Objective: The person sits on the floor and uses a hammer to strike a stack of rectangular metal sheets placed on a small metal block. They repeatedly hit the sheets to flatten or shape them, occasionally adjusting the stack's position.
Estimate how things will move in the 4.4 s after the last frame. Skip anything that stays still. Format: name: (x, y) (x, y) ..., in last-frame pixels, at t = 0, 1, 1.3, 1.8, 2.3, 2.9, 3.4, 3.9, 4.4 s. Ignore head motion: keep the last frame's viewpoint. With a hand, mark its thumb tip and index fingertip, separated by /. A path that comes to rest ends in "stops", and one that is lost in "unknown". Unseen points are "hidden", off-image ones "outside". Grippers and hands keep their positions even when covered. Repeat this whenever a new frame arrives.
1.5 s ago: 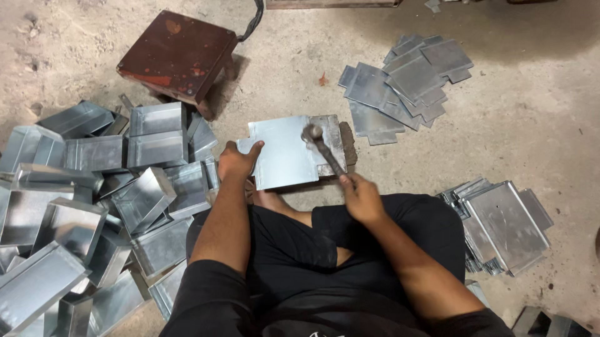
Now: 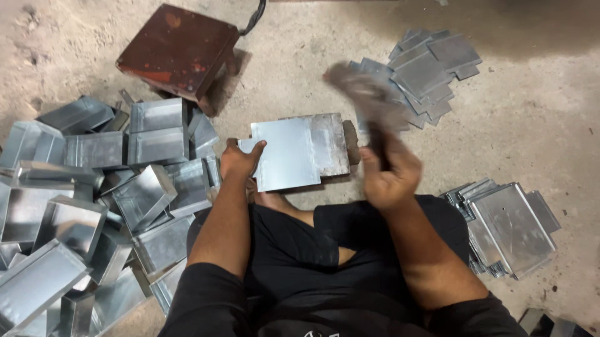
ball-peen hammer: (373, 117) (331, 139) (417, 114) (369, 102) (331, 129) (339, 120) (334, 128) (350, 139) (365, 147)
notched metal sheet: (286, 154) (286, 156) (287, 157) (288, 161) (288, 160) (289, 161) (290, 162) (288, 160) (284, 114)
left hand: (266, 145)/(234, 144) (267, 145)/(234, 143) (268, 148)/(237, 145) (269, 152)/(238, 147) (270, 154)/(239, 147) (271, 156)/(241, 149) (273, 158)/(240, 149) (255, 147)/(238, 148) (249, 131)/(250, 136)
right hand: (363, 154)/(367, 138) (336, 162)/(342, 143) (381, 144)/(390, 128) (366, 142)/(382, 116) (342, 155)/(353, 128) (348, 152)/(357, 131) (340, 154)/(345, 138) (348, 152)/(350, 144) (359, 155)/(358, 155)

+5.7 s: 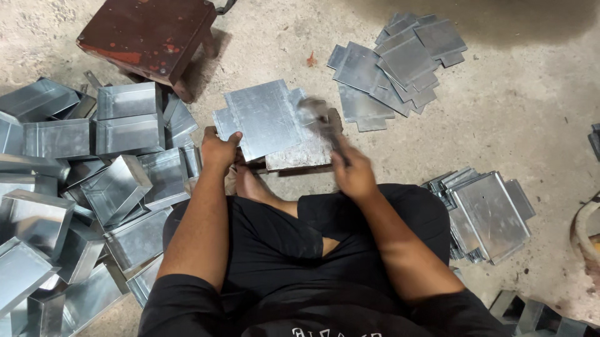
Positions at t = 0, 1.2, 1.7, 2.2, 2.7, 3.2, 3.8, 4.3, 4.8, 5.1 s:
ball-peen hammer: (328, 131) (336, 102) (336, 95) (332, 98) (341, 115) (358, 120) (379, 108) (367, 93) (331, 103) (306, 124)
notched metal sheet: (263, 119) (274, 131) (275, 134) (277, 136) (273, 138) (281, 148) (285, 150) (290, 149) stops
left hand: (239, 135)/(222, 133) (243, 145)/(224, 137) (245, 145)/(225, 135) (245, 148)/(228, 139) (247, 153)/(224, 137) (249, 143)/(224, 139) (263, 154)/(250, 163) (268, 153)/(256, 163) (271, 154)/(259, 167) (275, 155)/(260, 167)
right hand: (335, 147)/(341, 128) (344, 142)/(352, 123) (341, 135)/(349, 114) (334, 134)/(342, 114) (341, 137)/(344, 123) (352, 135)/(356, 124) (371, 139)/(380, 122) (358, 132)/(367, 115) (334, 138)/(340, 120) (313, 142)/(318, 124)

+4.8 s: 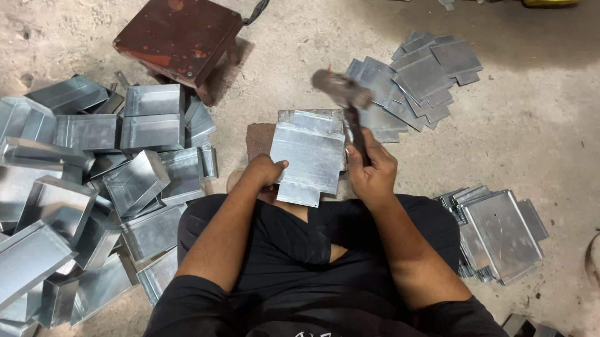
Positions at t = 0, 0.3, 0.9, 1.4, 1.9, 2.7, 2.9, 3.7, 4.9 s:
ball-peen hammer: (352, 117) (318, 138) (291, 119) (304, 108) (299, 139) (384, 164) (388, 162) (405, 168) (377, 181)
notched metal sheet: (307, 158) (308, 160) (310, 156) (314, 154) (314, 155) (290, 145) (288, 116) (418, 97) (418, 97)
notched metal sheet with ridged edges: (503, 235) (503, 235) (503, 235) (503, 235) (503, 235) (503, 235) (503, 235) (503, 235) (517, 192)
left hand: (287, 162)/(274, 174) (291, 164)/(274, 174) (291, 161)/(276, 177) (293, 160)/(276, 174) (294, 159)/(278, 172) (259, 137)/(263, 149) (257, 120)/(267, 131) (288, 148)/(285, 144) (279, 153)/(280, 153)
right hand: (351, 152)/(359, 134) (329, 153)/(336, 136) (326, 145)/(333, 126) (336, 140)/(344, 118) (323, 146)/(328, 126) (362, 163)/(357, 165) (353, 164)/(351, 161) (345, 172)/(353, 155) (535, 186)/(545, 159)

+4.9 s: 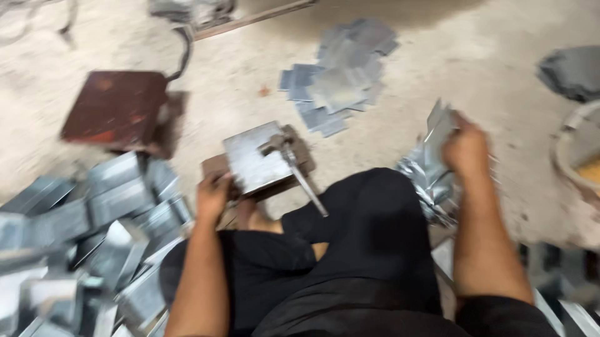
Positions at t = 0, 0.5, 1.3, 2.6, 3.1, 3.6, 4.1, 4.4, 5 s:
ball-peen hammer: (294, 168) (294, 168) (294, 168) (279, 161) (293, 156) (387, 164) (364, 94) (285, 159) (319, 167)
notched metal sheet with ridged edges: (438, 140) (362, 166) (252, 166) (220, 156) (217, 154) (223, 155) stops
left hand: (228, 174)/(230, 174) (248, 174)/(246, 176) (218, 168)/(221, 175) (199, 160)/(181, 174) (201, 159)/(183, 172) (203, 159)/(185, 172) (205, 159)/(188, 172) stops
right hand: (453, 131)/(453, 105) (385, 162)/(382, 159) (303, 162)/(292, 144) (280, 174)/(286, 169) (294, 165)/(294, 164) (376, 164)/(352, 142) (357, 141)/(341, 137) (293, 170)/(298, 177) (311, 170)/(307, 172)

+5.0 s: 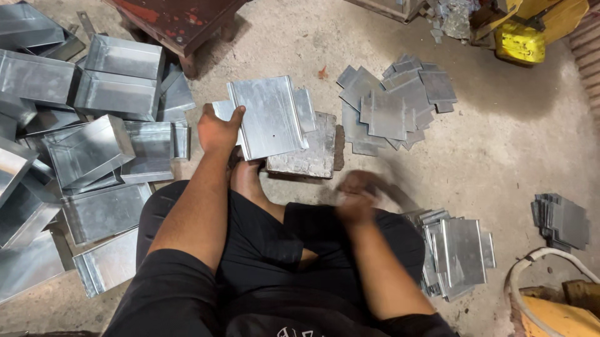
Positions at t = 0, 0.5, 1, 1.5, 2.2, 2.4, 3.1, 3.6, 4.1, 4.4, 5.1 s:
ball-peen hammer: (380, 187) (500, 237) (469, 150) (362, 131) (398, 143) (482, 247) (453, 253) (504, 224) (415, 136) (458, 252) (395, 209)
notched metal sheet with ridged edges: (266, 117) (268, 123) (268, 119) (269, 123) (271, 126) (273, 126) (273, 128) stops
left hand: (244, 112)/(218, 114) (245, 115)/(218, 116) (246, 115)/(218, 115) (248, 115)/(219, 114) (249, 117)/(222, 117) (250, 118)/(225, 117) (251, 119)/(226, 119) (251, 118)/(225, 118) (251, 120)/(225, 120) stops
right hand: (369, 186)/(355, 183) (473, 230)/(441, 197) (439, 182)/(410, 176) (367, 161)/(352, 175) (398, 171)/(380, 177) (472, 251)/(441, 211) (423, 228)/(401, 207) (485, 236)/(439, 206) (399, 165)/(382, 174) (422, 226)/(399, 200) (370, 190)/(357, 178)

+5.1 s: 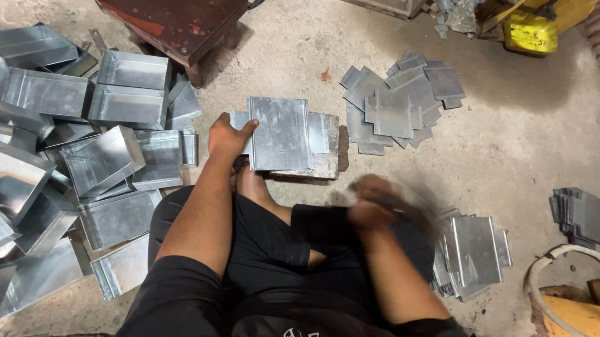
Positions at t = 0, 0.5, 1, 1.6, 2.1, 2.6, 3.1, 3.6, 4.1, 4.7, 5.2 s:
ball-peen hammer: (398, 206) (503, 226) (491, 152) (431, 127) (336, 142) (366, 168) (507, 244) (471, 149) (359, 122) (343, 130) (337, 149)
right hand: (372, 187)/(359, 176) (491, 236)/(463, 198) (437, 176)/(429, 169) (406, 151)/(396, 174) (334, 166)/(337, 166) (346, 173)/(345, 173) (490, 256)/(476, 218) (442, 171)/(427, 165) (359, 157)/(349, 169) (346, 162)/(344, 173) (339, 170)/(343, 170)

